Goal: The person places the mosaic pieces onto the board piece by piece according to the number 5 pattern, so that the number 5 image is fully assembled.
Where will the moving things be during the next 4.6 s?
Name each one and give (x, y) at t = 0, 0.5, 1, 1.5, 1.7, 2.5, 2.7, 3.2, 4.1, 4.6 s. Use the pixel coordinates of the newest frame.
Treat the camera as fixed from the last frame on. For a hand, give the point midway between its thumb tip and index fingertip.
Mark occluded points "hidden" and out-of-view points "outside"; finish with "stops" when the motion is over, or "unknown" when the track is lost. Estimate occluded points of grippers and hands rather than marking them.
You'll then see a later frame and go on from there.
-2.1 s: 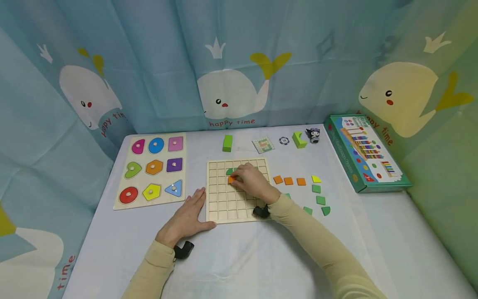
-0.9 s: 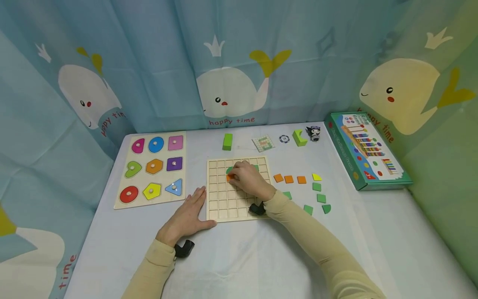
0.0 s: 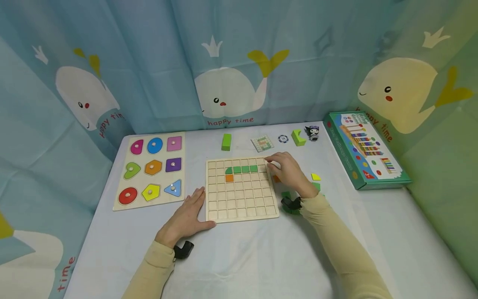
orange square tile: (276, 179) (276, 179) (277, 178) (277, 177) (277, 177) (274, 172) (271, 171) (257, 172) (231, 185) (230, 186)
right hand: (275, 163) (286, 171) (287, 177) (287, 178) (287, 177) (284, 173) (282, 171) (267, 173) (240, 185) (239, 186)

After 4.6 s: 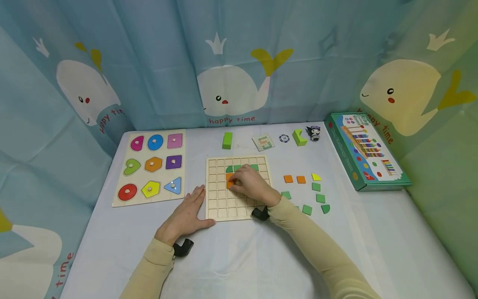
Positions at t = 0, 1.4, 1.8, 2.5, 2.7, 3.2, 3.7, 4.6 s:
orange square tile: (288, 179) hidden hidden (288, 178) (288, 178) (286, 176) (279, 170) (252, 175)
right hand: (239, 185) (271, 175) (289, 174) (297, 178) (297, 179) (294, 177) (287, 171) (260, 177)

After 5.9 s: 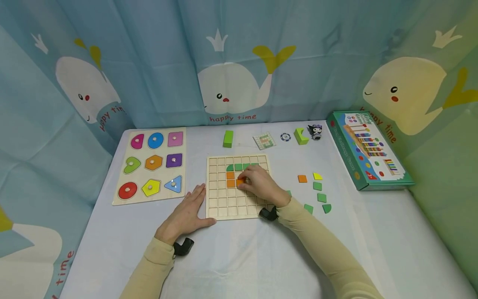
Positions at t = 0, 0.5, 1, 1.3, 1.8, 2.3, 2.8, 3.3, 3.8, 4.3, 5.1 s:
orange square tile: (302, 179) (302, 179) (302, 179) (302, 179) (302, 178) (302, 178) (301, 178) (301, 178) (299, 172) (287, 167) (255, 176)
right hand: (247, 183) (247, 185) (254, 179) (270, 174) (306, 173) (311, 178) (311, 178) (310, 179) (307, 174) (295, 168) (264, 177)

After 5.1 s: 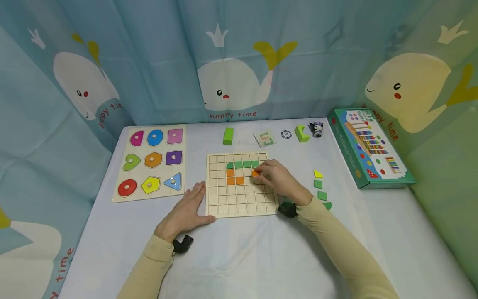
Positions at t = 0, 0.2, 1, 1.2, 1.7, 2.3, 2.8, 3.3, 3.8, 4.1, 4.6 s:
orange square tile: (255, 174) (252, 176) (248, 180) stops
yellow quarter-circle tile: (317, 174) (317, 174) (317, 174) (317, 174) (317, 174) (317, 174) (316, 173) (316, 172) (316, 172) (316, 171) (306, 166)
right hand: (264, 175) (259, 178) (256, 182) (256, 181) (256, 182) (279, 171) (311, 164) (325, 171) (324, 174) (325, 174) (319, 166)

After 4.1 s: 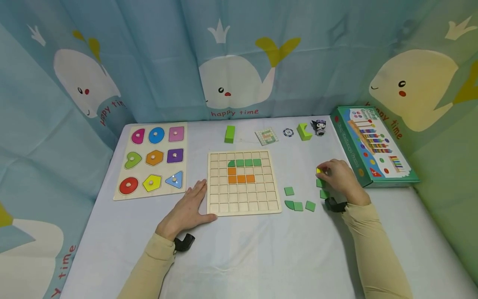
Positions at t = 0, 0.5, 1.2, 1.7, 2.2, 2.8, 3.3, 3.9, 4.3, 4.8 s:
yellow quarter-circle tile: (318, 170) (308, 165) (298, 165) (296, 164) (294, 163) (277, 165) (262, 175) (260, 178) stops
right hand: (327, 173) (321, 165) (309, 166) (306, 165) (303, 163) (284, 166) (271, 177) (270, 180) (267, 179) (286, 172)

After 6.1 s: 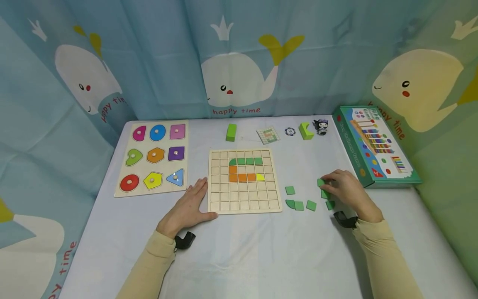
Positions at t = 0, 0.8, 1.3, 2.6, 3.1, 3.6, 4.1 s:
green square tile: (321, 182) (313, 174) (290, 174) (261, 184) stops
right hand: (331, 184) (323, 175) (300, 175) (271, 186) stops

